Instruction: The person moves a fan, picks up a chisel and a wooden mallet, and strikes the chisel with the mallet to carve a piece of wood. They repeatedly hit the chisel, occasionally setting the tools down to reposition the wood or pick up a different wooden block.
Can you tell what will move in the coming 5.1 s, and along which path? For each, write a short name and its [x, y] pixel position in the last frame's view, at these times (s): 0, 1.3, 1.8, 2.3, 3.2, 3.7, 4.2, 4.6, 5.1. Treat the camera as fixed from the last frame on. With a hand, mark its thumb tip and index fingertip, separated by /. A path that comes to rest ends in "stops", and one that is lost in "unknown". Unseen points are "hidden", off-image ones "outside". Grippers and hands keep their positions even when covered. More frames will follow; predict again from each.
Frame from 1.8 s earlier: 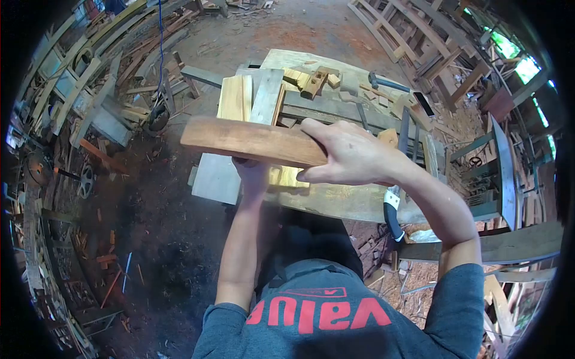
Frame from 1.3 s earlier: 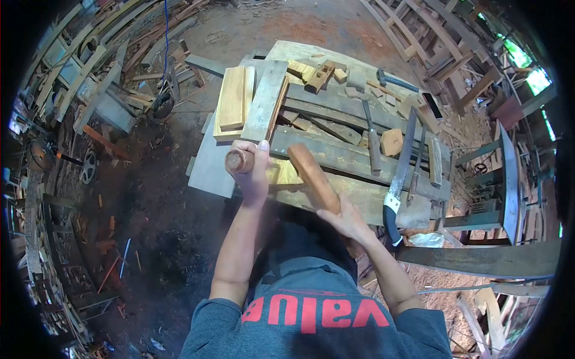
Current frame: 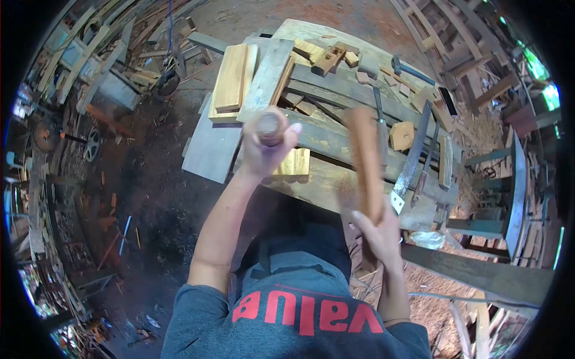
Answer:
long reddish-brown wooden mallet: [369, 187] [377, 192] [380, 205] [379, 215] [466, 251] [377, 223] [417, 195] [438, 215] [419, 204]
chisel with round wooden handle: [270, 136] [286, 141] [296, 152] [329, 187] [325, 166] [316, 158] [309, 159] [313, 163] [312, 179]
left hand: [293, 126]/[282, 134] [317, 137]/[305, 137] [324, 146]/[310, 149] [344, 201]/[346, 189] [345, 177]/[342, 162] [337, 167]/[332, 150] [333, 169]/[326, 151] [334, 174]/[330, 156] [335, 184]/[330, 171]
right hand: [358, 218]/[379, 197] [356, 233]/[382, 198] [374, 229]/[365, 210] [369, 234]/[369, 216] [414, 263]/[450, 206] [358, 240]/[389, 203] [375, 229]/[403, 196] [386, 241]/[419, 205] [382, 235]/[403, 208]

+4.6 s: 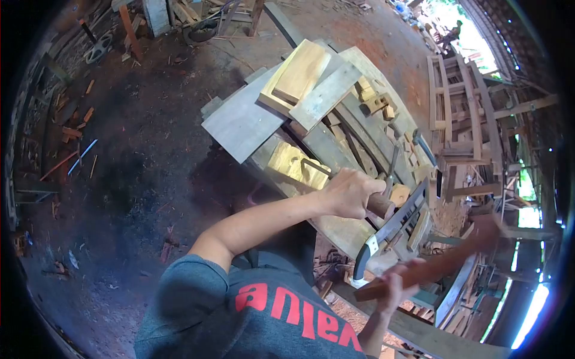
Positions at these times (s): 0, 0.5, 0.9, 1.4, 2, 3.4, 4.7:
long reddish-brown wooden mallet: [429, 267] [412, 256] [399, 255] [422, 263] [424, 263] [440, 299] [379, 243]
chisel with round wooden handle: [353, 192] [352, 206] [348, 207] [350, 202] [351, 199] [356, 174] [327, 186]
left hand: [365, 208]/[372, 194] [367, 218]/[373, 207] [355, 223]/[366, 213] [359, 218]/[367, 207] [361, 215]/[368, 204] [378, 183]/[377, 173] [339, 191]/[328, 170]
right hand: [387, 275]/[414, 257] [379, 270]/[394, 254] [364, 271]/[381, 256] [386, 271]/[404, 255] [390, 271]/[407, 254] [411, 294]/[433, 265] [354, 268]/[371, 248]

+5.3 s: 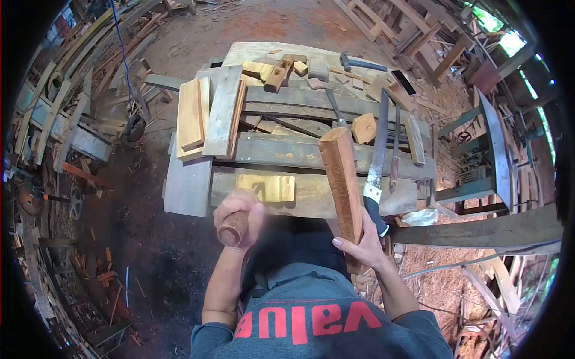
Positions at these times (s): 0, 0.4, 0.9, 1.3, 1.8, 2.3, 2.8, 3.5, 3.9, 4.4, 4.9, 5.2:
long reddish-brown wooden mallet: [346, 197] [333, 200] [297, 185] [323, 186] [265, 211] [291, 237] [262, 290] [326, 192] [333, 220] [331, 225] [309, 200] [262, 258]
chisel with round wooden handle: [239, 218] [254, 229] [229, 214] [236, 233] hidden hidden hidden [234, 218] [217, 196] [235, 216] [241, 238] [243, 220]
left hand: [256, 204]/[248, 207] [271, 217]/[264, 222] [243, 202]/[238, 201] [252, 218]/[245, 221] [247, 196]/[242, 196] [253, 197]/[247, 200] [239, 197]/[235, 197] [250, 202]/[242, 205] [233, 177]/[222, 182] [252, 202]/[240, 206] [262, 231]/[252, 232] [255, 225]/[246, 228]
right hand: [333, 242]/[348, 212] [330, 234]/[347, 207] [315, 223]/[325, 181] [328, 222]/[342, 187] [315, 247]/[321, 192] [314, 251]/[304, 215] [319, 279]/[311, 235] [330, 232]/[341, 198] [331, 244]/[344, 224] [331, 247]/[342, 228] [322, 243]/[334, 208] [285, 278]/[276, 247]

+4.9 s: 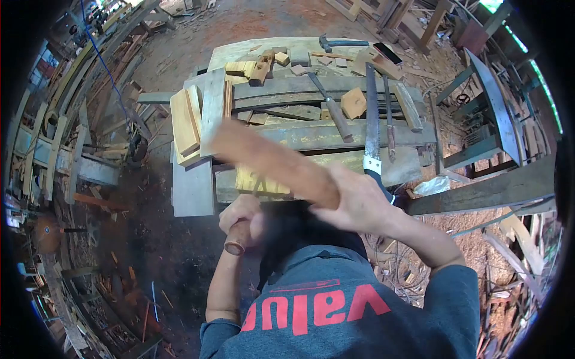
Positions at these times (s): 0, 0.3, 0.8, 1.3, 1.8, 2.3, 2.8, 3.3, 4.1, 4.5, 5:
long reddish-brown wooden mallet: [298, 176] [260, 237] [241, 317] [256, 242] [250, 267] [251, 266] [268, 246] [256, 316] [275, 224] [295, 164] [345, 190]
chisel with round wooden handle: [242, 223] [241, 206] [236, 222] [231, 214] [232, 223] [239, 216] [233, 212] [243, 223] [252, 191] [227, 215] [210, 210]
left hand: [261, 213]/[251, 216] [253, 209]/[244, 213] [250, 213]/[243, 216] [245, 211]/[236, 215] [250, 212]/[240, 214] [256, 205]/[249, 209] [253, 204]/[247, 209] [257, 209]/[250, 214] [257, 209]/[249, 214] [239, 202]/[232, 206] [223, 192]/[213, 199]
right hand: [319, 216]/[325, 180] [286, 256]/[270, 224] [278, 282]/[261, 261] [285, 254]/[276, 226] [285, 276]/[274, 242] [286, 272]/[278, 243] [300, 254]/[286, 226] [292, 275]/[283, 256] [305, 246]/[297, 215] [313, 210]/[322, 170] [342, 213]/[354, 194]

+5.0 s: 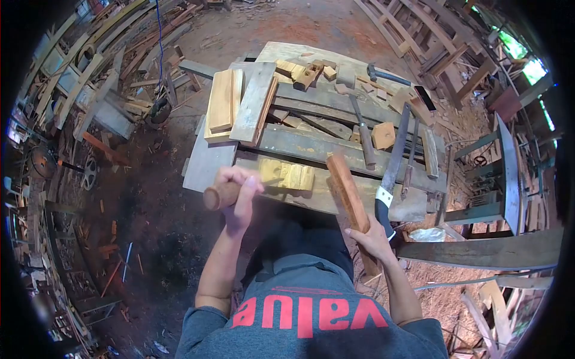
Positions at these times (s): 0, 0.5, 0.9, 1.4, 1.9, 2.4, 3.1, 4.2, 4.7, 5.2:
long reddish-brown wooden mallet: [356, 212] [371, 198] [402, 142] [355, 184] [360, 188] [367, 191] [334, 199] [272, 266] [236, 299] [275, 307]
chisel with round wooden handle: [234, 190] [284, 142] [286, 136] [243, 193] [268, 170] [286, 115] [282, 134] [241, 136] [263, 175] [292, 168]
yellow carved wood block: [286, 175] [286, 175] [286, 175] [289, 174] [304, 170] [309, 136] [301, 152] [281, 154] [294, 159] [313, 145]
left hand: [252, 177]/[241, 180] [305, 131]/[296, 134] [307, 134]/[299, 126] [277, 192]/[273, 158] [279, 172]/[291, 155] [302, 127]/[323, 121] [300, 148]/[315, 133] [246, 154]/[261, 137] [269, 191]/[287, 162] [301, 176]/[306, 151]
right hand: [348, 232]/[362, 218] [365, 220]/[372, 198] [384, 180]/[392, 154] [347, 203]/[366, 189] [359, 198]/[364, 192] [361, 200]/[359, 198] [319, 206]/[338, 208] [252, 264]/[266, 271] [218, 297]/[233, 301] [256, 310]/[265, 312]

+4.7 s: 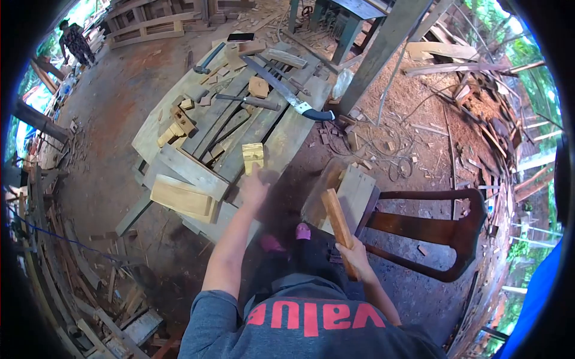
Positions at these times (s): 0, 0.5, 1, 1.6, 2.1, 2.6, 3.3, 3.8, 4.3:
long reddish-brown wooden mallet: [341, 233] [354, 210] [345, 193] [351, 152] [354, 130] [351, 109] [317, 126] [327, 133] [338, 124]
chisel with round wooden handle: [256, 186] [259, 163] [248, 162] [277, 124] [277, 119] [269, 116] [264, 121] [272, 125] [269, 121]
yellow carved wood block: [253, 159] [248, 141] [238, 139] stops
left hand: [269, 185]/[253, 165] [267, 159]/[250, 148] [258, 155]/[239, 145] [294, 124]/[290, 111] [296, 117]/[284, 113] [286, 110]/[277, 107] [281, 115]/[273, 112] [286, 119]/[279, 114] [284, 115]/[278, 111]
right hand: [337, 246]/[342, 237] [352, 224]/[355, 219] [342, 203]/[343, 198] [345, 170]/[344, 166] [346, 150]/[345, 149] [343, 131]/[344, 127] [319, 147]/[326, 136] [321, 155]/[327, 140] [326, 147]/[334, 132]

